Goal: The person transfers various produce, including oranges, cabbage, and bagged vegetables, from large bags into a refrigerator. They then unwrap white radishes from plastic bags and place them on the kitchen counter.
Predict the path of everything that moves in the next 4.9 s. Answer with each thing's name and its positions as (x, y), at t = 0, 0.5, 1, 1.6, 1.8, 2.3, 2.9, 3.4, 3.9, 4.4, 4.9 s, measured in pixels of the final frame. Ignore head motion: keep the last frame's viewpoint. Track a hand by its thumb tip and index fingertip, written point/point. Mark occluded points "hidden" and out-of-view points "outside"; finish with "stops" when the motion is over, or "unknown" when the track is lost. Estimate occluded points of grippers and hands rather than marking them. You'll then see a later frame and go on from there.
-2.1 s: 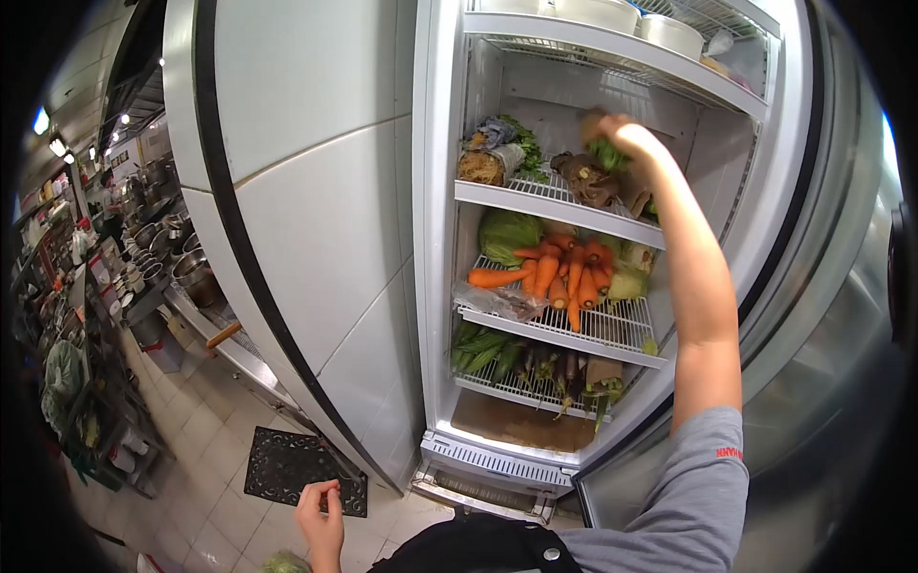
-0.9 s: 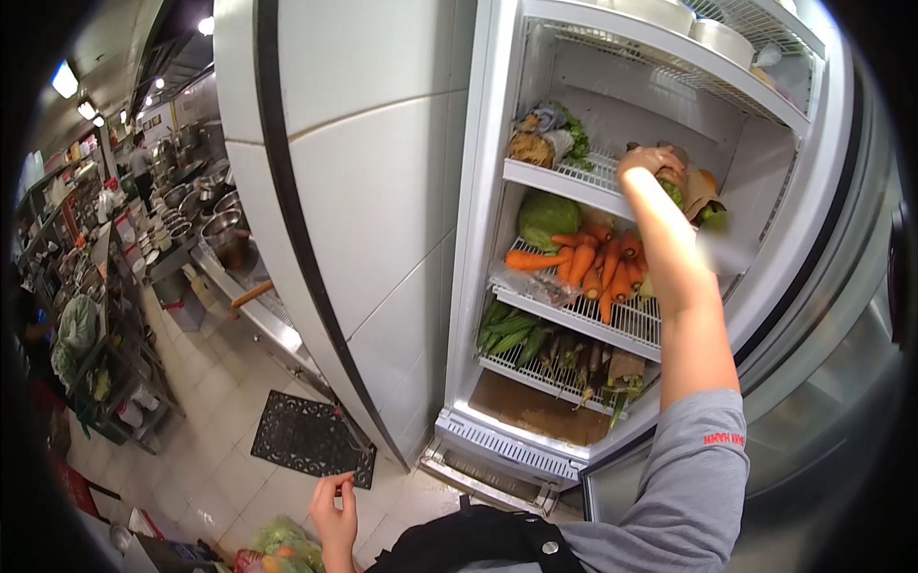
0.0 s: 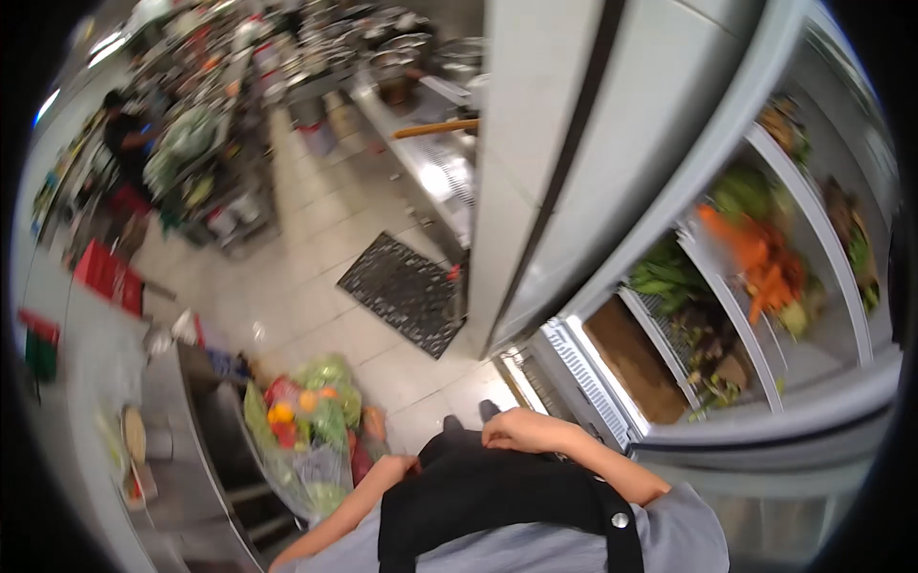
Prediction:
yellowish orange: (281, 414) (281, 414) (281, 414) (281, 414) (281, 414) (282, 409) (291, 434) (294, 441) (292, 453) (295, 470) (292, 469)
orange: (308, 400) (308, 400) (308, 400) (308, 400) (308, 400) (308, 400) (310, 407) (291, 413) (303, 445) (305, 463) (303, 461)
large clear plastic bag of produce: (304, 451) (304, 451) (304, 451) (304, 451) (221, 439) (252, 441) (281, 453) stops
left hand: (415, 472)/(419, 472) (442, 484)/(432, 487) (381, 479)/(380, 480) (289, 452)/(290, 449) (280, 429)/(276, 425) (287, 407)/(269, 409) (281, 438)/(289, 430) (286, 452)/(294, 432) (289, 468)/(289, 444) (290, 483)/(291, 460) (286, 481)/(290, 460)
right hand: (491, 446)/(487, 440) (477, 444)/(473, 441) (392, 448)/(395, 449) (299, 421)/(299, 417) (286, 415)/(283, 405) (301, 401)/(293, 397) (316, 403)/(299, 398) (288, 415)/(292, 411) (269, 416)/(264, 417) (278, 421)/(264, 413) (277, 424)/(264, 412)

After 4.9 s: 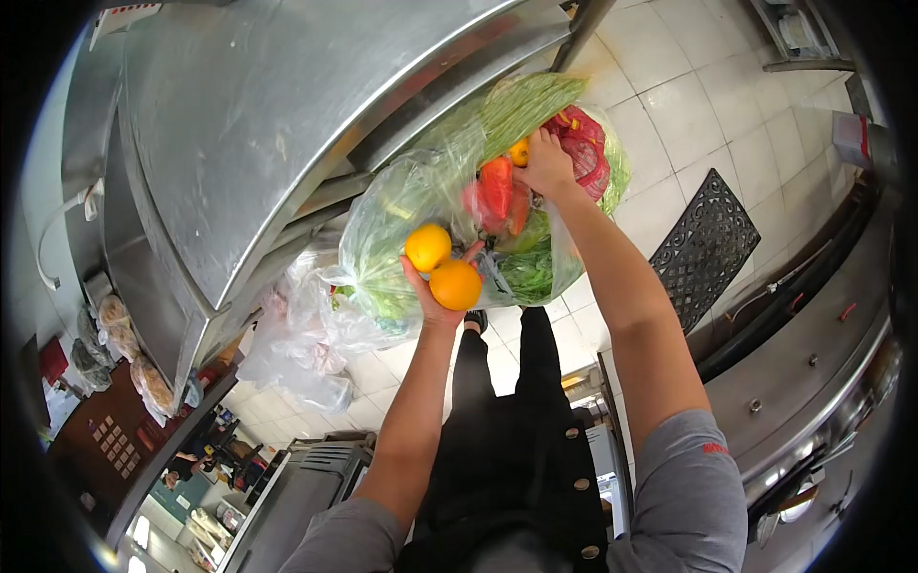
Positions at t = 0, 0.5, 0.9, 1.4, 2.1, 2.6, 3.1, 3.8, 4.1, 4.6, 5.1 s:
yellowish orange: (427, 246) (427, 245) (437, 265) (513, 432) outside outside outside outside outside outside outside
orange: (455, 284) (454, 279) (456, 312) (468, 456) outside outside outside outside outside outside outside
orange: (521, 152) (532, 152) (593, 261) outside outside outside outside outside outside outside hidden
left hand: (397, 259)/(446, 234) (394, 256)/(448, 237) (400, 270)/(457, 262) (488, 434)/(540, 441) outside outside outside outside outside outside outside
right hand: (513, 165)/(530, 126) (529, 167)/(534, 132) (623, 257)/(594, 236) outside outside outside outside outside outside outside outside

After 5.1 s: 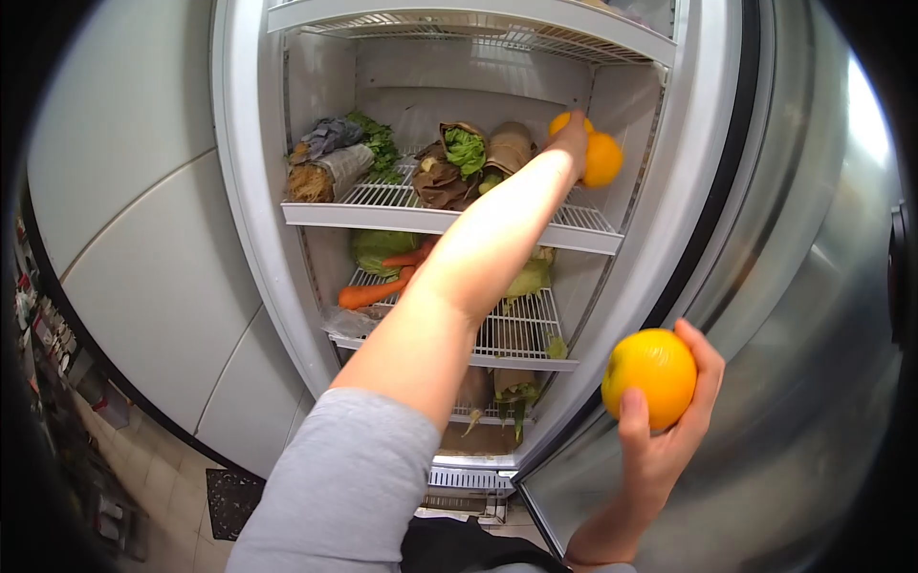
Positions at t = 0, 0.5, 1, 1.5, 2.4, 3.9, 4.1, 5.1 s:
orange: (600, 159) (592, 190) hidden hidden hidden hidden hidden hidden
orange: (650, 378) (628, 322) (576, 189) hidden hidden hidden hidden hidden
left hand: (575, 108)/(575, 134) (599, 134)/(577, 151) (448, 557)/(467, 551) unknown
right hand: (631, 393)/(684, 331) (597, 341)/(651, 291) (591, 202)/(610, 181) (250, 496)/(241, 491) outside outside outside outside

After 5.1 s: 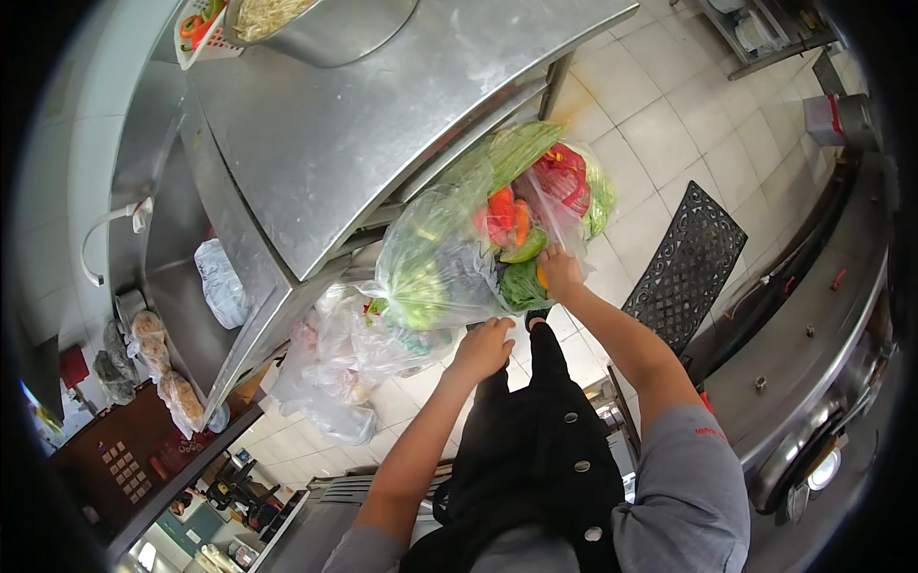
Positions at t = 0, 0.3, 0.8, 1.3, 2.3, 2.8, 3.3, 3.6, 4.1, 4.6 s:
orange: (544, 275) (538, 270) (612, 275) (591, 362) (565, 481) (588, 476) (577, 501) outside hidden hidden
bag of leafy greens: (521, 285) (523, 283) (520, 288) (485, 278) (453, 287) (433, 464) (224, 145) hidden hidden hidden
left hand: (512, 341)/(511, 324) (524, 288)/(515, 269) (499, 290)/(500, 289) (450, 296)/(456, 290) (483, 310)/(487, 314) (203, 450)/(216, 464) (212, 137)/(223, 126) (534, 427)/(542, 426) (611, 469)/(628, 464) (604, 528)/(623, 524)
right hand: (553, 291)/(546, 258) (539, 291)/(539, 253) (613, 267)/(614, 261) (595, 355)/(593, 339) (577, 486)/(581, 461) (598, 487)/(602, 462) (594, 522)/(591, 491) outside unknown

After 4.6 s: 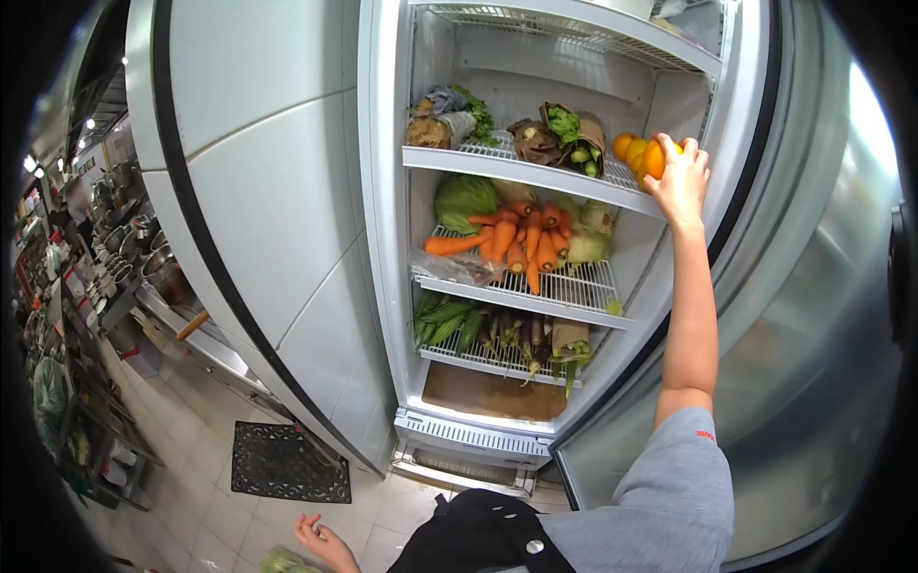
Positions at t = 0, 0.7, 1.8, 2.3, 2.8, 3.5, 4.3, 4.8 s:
left hand: (322, 528)/(307, 516) outside unknown

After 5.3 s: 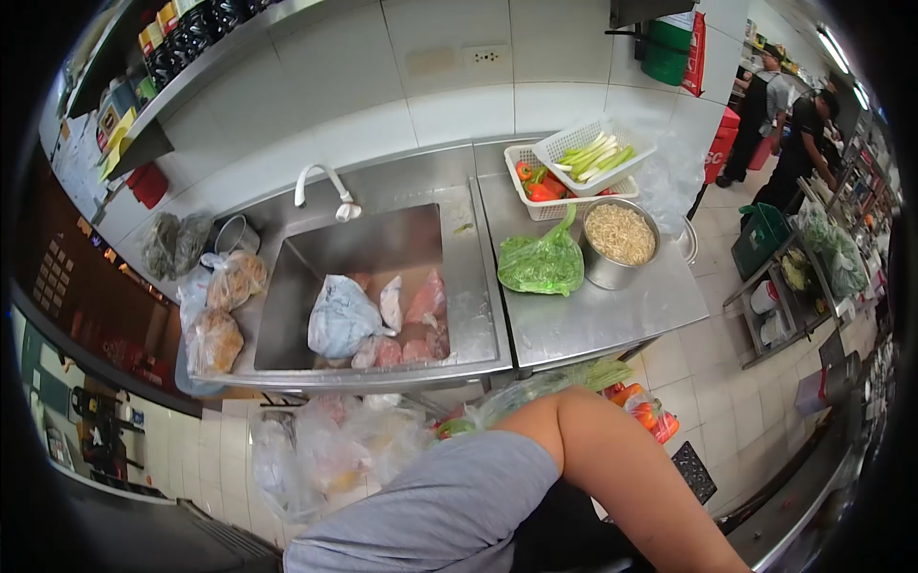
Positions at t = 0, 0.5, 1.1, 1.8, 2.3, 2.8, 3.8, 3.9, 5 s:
bag of red and green peppers: (644, 413) (615, 423) (618, 423) (709, 415) (634, 176) (578, 166) stops
white basket of green onions: (594, 155) (594, 155) (594, 155) (591, 147) (486, 104) (450, 187) (468, 185) (469, 185) (486, 197)
right hand: (646, 453)/(647, 436) (616, 442)/(619, 427) (625, 439)/(630, 422) (717, 428)/(723, 422) (652, 160)/(646, 159) (617, 217)/(608, 212) (669, 313)/(660, 306) (676, 320)/(668, 313) unknown

